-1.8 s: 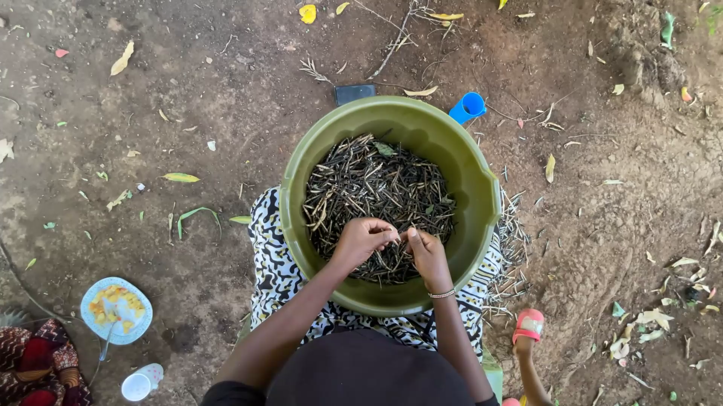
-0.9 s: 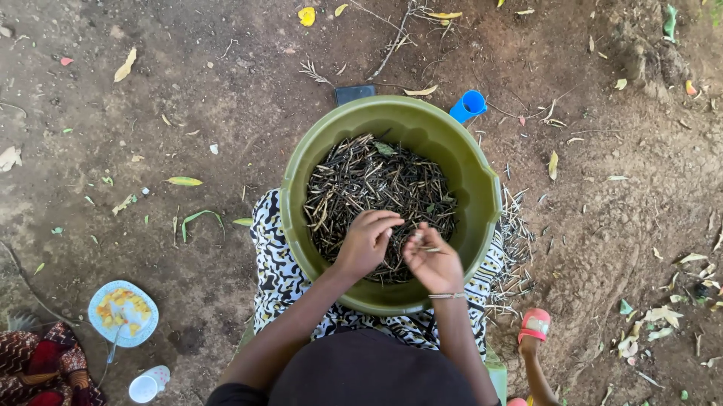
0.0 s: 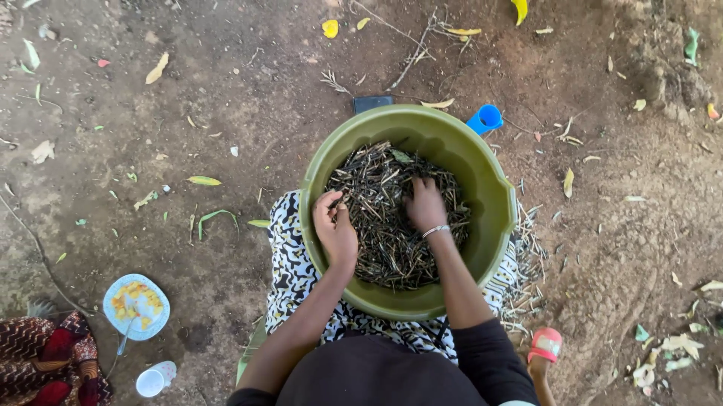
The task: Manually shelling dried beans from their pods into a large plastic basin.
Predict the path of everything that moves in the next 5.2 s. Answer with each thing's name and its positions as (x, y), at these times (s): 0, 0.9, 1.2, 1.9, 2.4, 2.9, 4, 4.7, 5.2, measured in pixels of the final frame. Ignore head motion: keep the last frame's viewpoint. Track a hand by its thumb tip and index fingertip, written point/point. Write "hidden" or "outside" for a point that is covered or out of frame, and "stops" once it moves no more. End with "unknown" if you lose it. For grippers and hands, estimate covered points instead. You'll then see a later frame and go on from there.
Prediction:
dried bean pod: hidden (429, 195) (409, 221) (413, 236) (412, 234) (409, 231) (411, 233) (405, 232) (403, 230)
left hand: (342, 206)/(340, 196) (386, 215)/(395, 207) (402, 224)/(403, 216) (412, 234)/(413, 238) (410, 233)/(412, 232) (403, 228)/(410, 229) (407, 233)/(409, 230) (400, 232)/(405, 235) (400, 228)/(403, 232)
right hand: (406, 199)/(413, 179) (435, 196)/(436, 190) (416, 217)/(416, 213) (418, 229)/(417, 225) (414, 229)/(415, 224) (413, 230)/(415, 228) (415, 228)/(415, 217) (401, 240)/(404, 223) (402, 233)/(403, 228)

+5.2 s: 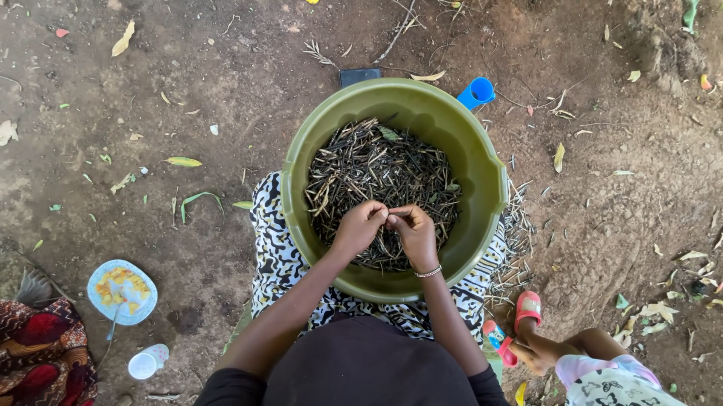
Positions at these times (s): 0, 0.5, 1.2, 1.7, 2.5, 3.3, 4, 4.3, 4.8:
dried bean pod: (389, 213) (394, 212) (527, 227) hidden hidden hidden hidden hidden hidden
left hand: (386, 212)/(389, 215) (384, 211)/(386, 210) (374, 197)/(378, 197) (368, 192)/(372, 192) (390, 217)/(390, 213) (397, 221)/(399, 223) (387, 211)/(389, 222) (383, 211)/(383, 225) (391, 206)/(393, 217)
right hand: (388, 216)/(389, 211) (394, 218)/(392, 205) (524, 233)/(522, 227) (495, 219)/(494, 209) (399, 211)/(400, 207) (402, 210)/(399, 211) (393, 218)/(401, 212) (388, 223)/(396, 217) (404, 212)/(408, 207)

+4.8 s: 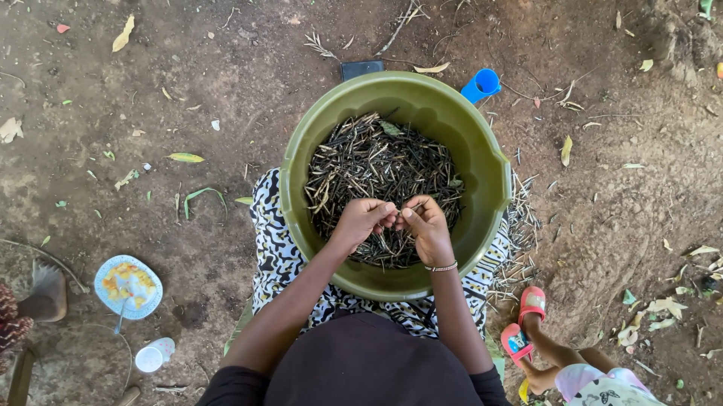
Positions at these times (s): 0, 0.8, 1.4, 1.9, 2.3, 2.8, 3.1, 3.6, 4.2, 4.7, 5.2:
left hand: (393, 204)/(395, 215) (398, 208)/(396, 212) (397, 211)/(401, 216) (390, 211)/(396, 213) (389, 212)/(394, 215) (393, 218)/(392, 219) (390, 221)/(391, 220) (392, 211)/(395, 210) (388, 213)/(393, 213) (387, 207)/(385, 215) (379, 203)/(377, 218)
right hand: (406, 210)/(410, 205) (398, 212)/(399, 206) (406, 209)/(405, 204) (402, 211)/(405, 204) (401, 210)/(405, 208) (401, 211)/(403, 204) (396, 213)/(400, 207) (405, 209)/(402, 202) (400, 212)/(400, 204) (392, 213)/(395, 200) (400, 209)/(389, 202)

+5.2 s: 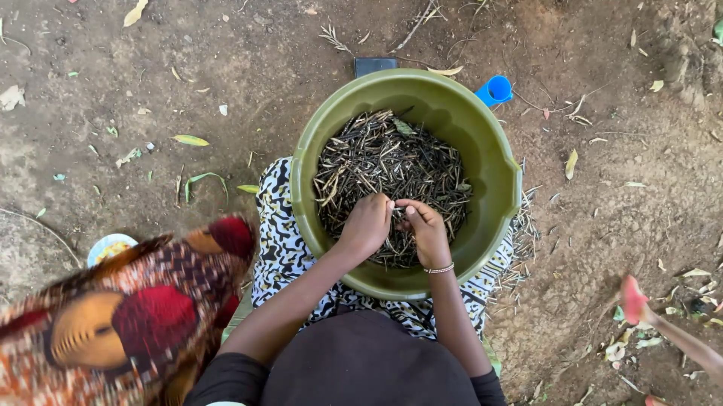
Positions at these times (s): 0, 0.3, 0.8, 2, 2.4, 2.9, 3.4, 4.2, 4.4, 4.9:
dried bean pod: (398, 209) (414, 203) (411, 207) (410, 220) (488, 230) hidden hidden hidden hidden hidden
left hand: (390, 201)/(386, 217) (393, 210)/(389, 218) (398, 199)/(400, 204) (412, 213)/(415, 204) (376, 186)/(381, 181) (363, 184)/(364, 176) (352, 184)/(354, 176) (401, 203)/(401, 198) (402, 207)/(405, 202) (407, 216)/(408, 211)
right hand: (409, 209)/(399, 202) (424, 203)/(419, 197) (430, 203)/(418, 202) (408, 224)/(404, 205) (484, 220)/(489, 210) (487, 212)/(480, 204) (395, 119)/(395, 117) (429, 193)/(422, 193) (420, 199)/(417, 196) (415, 204)/(414, 202)

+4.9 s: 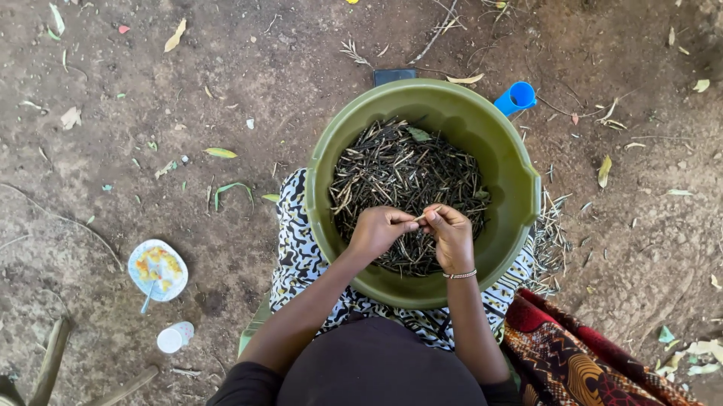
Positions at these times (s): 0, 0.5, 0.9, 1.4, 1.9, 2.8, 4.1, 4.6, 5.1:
pale dried bean pod: (421, 218) (422, 213) (419, 215) (423, 207) (423, 210) (438, 214) (429, 217) stops
left hand: (417, 223)/(419, 218) (420, 219)/(419, 213) (409, 215)/(415, 216) (408, 213)/(412, 216) (411, 213)/(415, 215) (402, 208)/(410, 214) (413, 212)/(416, 212) stops

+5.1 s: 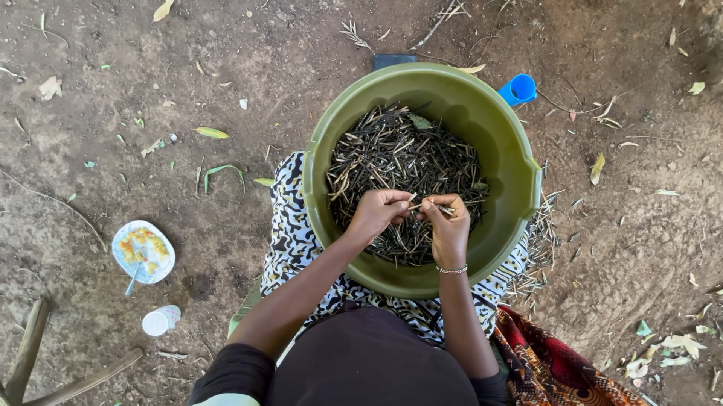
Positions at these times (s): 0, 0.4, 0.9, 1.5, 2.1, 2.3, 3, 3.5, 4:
pale dried bean pod: (427, 206) (427, 206) (422, 203) (419, 193) (426, 204) (425, 204) (422, 206) (415, 205) (414, 206)
left hand: (408, 204)/(410, 196) (413, 208)/(416, 201) (411, 207)/(416, 202) (405, 186)/(409, 183) (414, 201)/(418, 195) (414, 200)/(419, 194) (419, 206)/(421, 193) (414, 199)/(414, 193) (415, 198)/(412, 196)
right hand: (424, 202)/(430, 200) (419, 203)/(423, 193) (423, 203)/(420, 195) (443, 197)/(436, 201) (452, 194)/(421, 190) (459, 194)/(417, 189) (421, 207)/(410, 196) stops

